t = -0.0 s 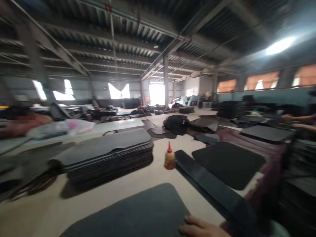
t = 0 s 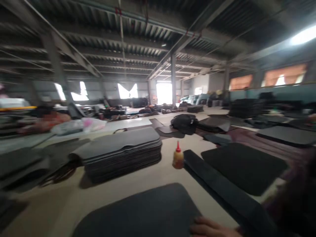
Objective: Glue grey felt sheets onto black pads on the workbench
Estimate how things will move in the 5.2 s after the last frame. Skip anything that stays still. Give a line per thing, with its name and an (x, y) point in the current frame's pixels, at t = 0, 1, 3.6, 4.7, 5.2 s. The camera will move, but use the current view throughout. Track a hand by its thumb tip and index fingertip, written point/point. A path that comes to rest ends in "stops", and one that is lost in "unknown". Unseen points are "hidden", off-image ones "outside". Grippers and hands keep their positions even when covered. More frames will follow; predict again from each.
black rounded pad: (244, 165) hidden (238, 159) (230, 166) (203, 189)

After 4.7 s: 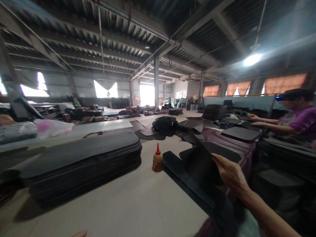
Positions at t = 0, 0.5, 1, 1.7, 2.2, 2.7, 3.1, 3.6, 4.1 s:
black rounded pad: (203, 165) (179, 193) outside outside outside stops
glue bottle with red nozzle: (157, 161) (157, 161) (157, 161) (157, 161) (158, 161) (144, 182) (121, 216) outside outside

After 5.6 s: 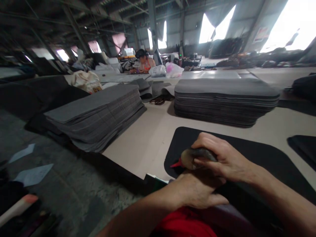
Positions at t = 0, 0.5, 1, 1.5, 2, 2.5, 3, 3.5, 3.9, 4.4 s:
glue bottle with red nozzle: (195, 159) (193, 153) (194, 132) (192, 144) (193, 124) (194, 124) (191, 135) (195, 145) (200, 130) (199, 124)
right hand: (196, 158)/(195, 154) (195, 152)/(193, 148) (196, 133)/(195, 129) (194, 142)/(193, 139) (195, 124)/(194, 119) (195, 122)/(194, 118) (193, 133)/(193, 128) (195, 145)/(195, 140) (202, 130)/(202, 124) (201, 123)/(202, 118)

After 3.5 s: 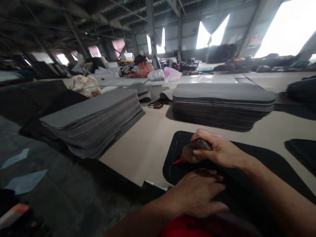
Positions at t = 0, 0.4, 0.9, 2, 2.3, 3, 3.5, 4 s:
glue bottle with red nozzle: (194, 151) (198, 135) (198, 129) (286, 148) outside outside outside outside
left hand: (232, 213)/(228, 191) (233, 214)/(229, 190) (232, 214)/(228, 189) (227, 210)/(228, 188) (222, 206)/(226, 187) (221, 203)/(225, 186) (223, 204)/(225, 186) (212, 191)/(216, 177)
right hand: (194, 151)/(194, 146) (201, 135)/(200, 130) (199, 127)/(200, 123) unknown

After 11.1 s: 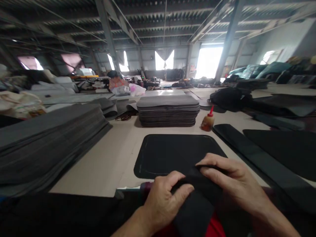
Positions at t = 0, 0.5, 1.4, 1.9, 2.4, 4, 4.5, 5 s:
left hand: (191, 187)/(189, 189) (155, 190)/(152, 187) (138, 158)/(134, 162) (141, 159)/(135, 165) (141, 161)/(136, 166) (139, 161)/(136, 167) (139, 165)/(137, 168) (164, 167)/(160, 153)

